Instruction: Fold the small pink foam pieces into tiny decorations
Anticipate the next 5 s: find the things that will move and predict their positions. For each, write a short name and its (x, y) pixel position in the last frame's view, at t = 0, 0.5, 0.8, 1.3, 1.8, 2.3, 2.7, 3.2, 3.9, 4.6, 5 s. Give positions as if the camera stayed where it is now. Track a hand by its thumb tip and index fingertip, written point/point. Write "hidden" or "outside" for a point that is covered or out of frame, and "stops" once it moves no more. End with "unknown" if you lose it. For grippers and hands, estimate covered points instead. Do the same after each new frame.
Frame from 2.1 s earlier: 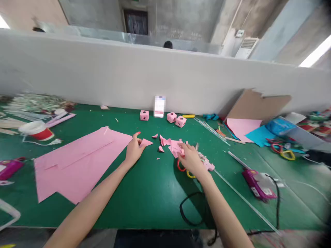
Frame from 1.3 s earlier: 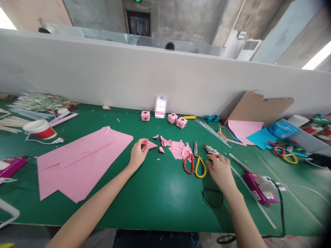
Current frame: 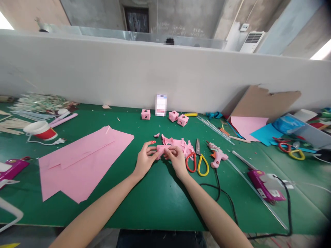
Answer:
small pink foam triangle: (162, 149) (162, 150) (163, 150) (163, 149) (154, 143) (150, 142) (147, 141) stops
left hand: (161, 151)/(155, 143) (165, 156)/(158, 144) (165, 156)/(159, 144) (162, 154)/(157, 143) (153, 145)/(148, 139) (150, 144)/(145, 136) (157, 149)/(155, 144) (158, 151)/(153, 145) (158, 150)/(157, 145) (162, 154)/(158, 145) (160, 152)/(155, 143)
right hand: (166, 149)/(169, 149) (163, 152)/(164, 148) (164, 152)/(166, 148) (165, 150)/(165, 150) (166, 149)/(165, 147) (164, 157)/(160, 155) (163, 156)/(160, 155) (159, 161)/(160, 154) (161, 161)/(160, 158) (165, 152)/(161, 156) (174, 147)/(171, 147)

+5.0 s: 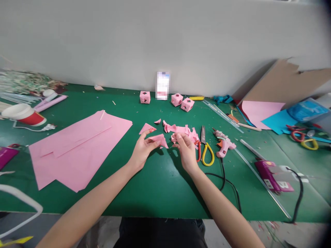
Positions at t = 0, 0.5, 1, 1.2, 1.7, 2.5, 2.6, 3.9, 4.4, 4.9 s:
small folded pink foam piece: (160, 141) (162, 140) (164, 139) (164, 142) (162, 138) (163, 141) (163, 142) (162, 146) stops
left hand: (161, 141)/(155, 130) (163, 144)/(157, 130) (158, 138)/(158, 131) (165, 146)/(160, 132) (160, 138)/(158, 134) (162, 141)/(158, 136) (163, 142)/(159, 136) (168, 148)/(161, 139) (168, 149)/(162, 142) (168, 149)/(164, 141)
right hand: (177, 135)/(174, 135) (165, 143)/(164, 141) (163, 146)/(168, 139) (162, 147)/(168, 142) (164, 145)/(162, 140) (166, 144)/(169, 138) (166, 143)/(168, 138) (169, 143)/(167, 143) stops

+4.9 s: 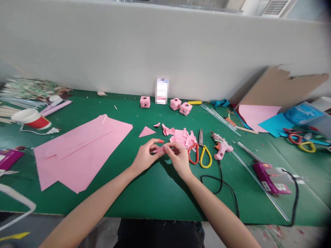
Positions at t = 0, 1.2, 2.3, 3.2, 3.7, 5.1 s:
small folded pink foam piece: (161, 149) (159, 143) (158, 144) (156, 142) (159, 143) (162, 148)
left hand: (166, 151)/(163, 144) (161, 145)/(157, 138) (162, 147)/(157, 135) (159, 145)/(153, 131) (160, 144)/(152, 130) (162, 146)/(155, 138)

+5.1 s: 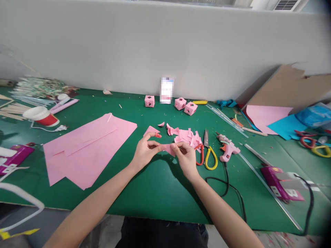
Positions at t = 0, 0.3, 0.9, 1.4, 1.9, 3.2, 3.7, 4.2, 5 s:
left hand: (167, 146)/(160, 137) (165, 145)/(159, 134) (164, 143)/(157, 131) (166, 147)/(161, 131) (165, 146)/(159, 133) (164, 148)/(163, 134) (162, 150)/(164, 135) (153, 138)/(149, 127) (163, 140)/(158, 132)
right hand: (173, 144)/(172, 148) (173, 145)/(172, 148) (173, 144)/(172, 147) (172, 145)/(171, 149) (165, 150)/(166, 153) (169, 148)/(168, 148) (168, 150)/(166, 151) (171, 149)/(171, 151) (165, 150)/(166, 142)

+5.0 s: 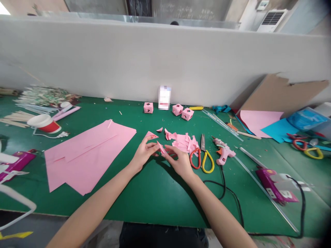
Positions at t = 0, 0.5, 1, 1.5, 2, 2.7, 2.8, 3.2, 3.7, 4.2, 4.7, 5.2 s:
small folded pink foam piece: (161, 149) (161, 150) (163, 152) (163, 151) (164, 153) (164, 153) (165, 152) (169, 149) (168, 148) (168, 149) stops
left hand: (161, 144)/(157, 137) (159, 145)/(154, 136) (161, 152)/(158, 137) (161, 147)/(155, 136) (162, 151)/(159, 138) (163, 153)/(161, 139) (162, 151)/(159, 139) (165, 154)/(162, 142) (162, 150)/(158, 141) (163, 151)/(159, 140) (163, 151)/(158, 140) (162, 150)/(155, 140)
right hand: (163, 155)/(163, 147) (165, 153)/(166, 146) (166, 153)/(165, 146) (171, 146)/(167, 150) (169, 148)/(164, 149) (166, 154)/(165, 150) (167, 152)/(166, 148) (169, 150)/(171, 145) (167, 150)/(170, 150) (168, 151)/(169, 149) (170, 149)/(171, 153) (171, 148)/(171, 150)

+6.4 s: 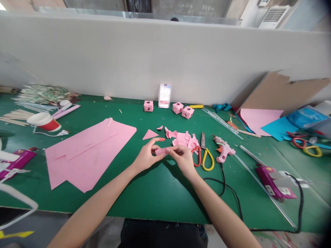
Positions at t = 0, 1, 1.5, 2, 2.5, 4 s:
left hand: (167, 153)/(163, 141) (164, 151)/(160, 139) (164, 151)/(159, 137) (163, 149)/(158, 137) (165, 150)/(161, 139) (161, 143)/(157, 137)
right hand: (166, 150)/(167, 150) (166, 150)/(168, 154) (165, 151)/(166, 152) (167, 149)/(169, 152) (167, 150)/(169, 154) (161, 155)/(160, 148)

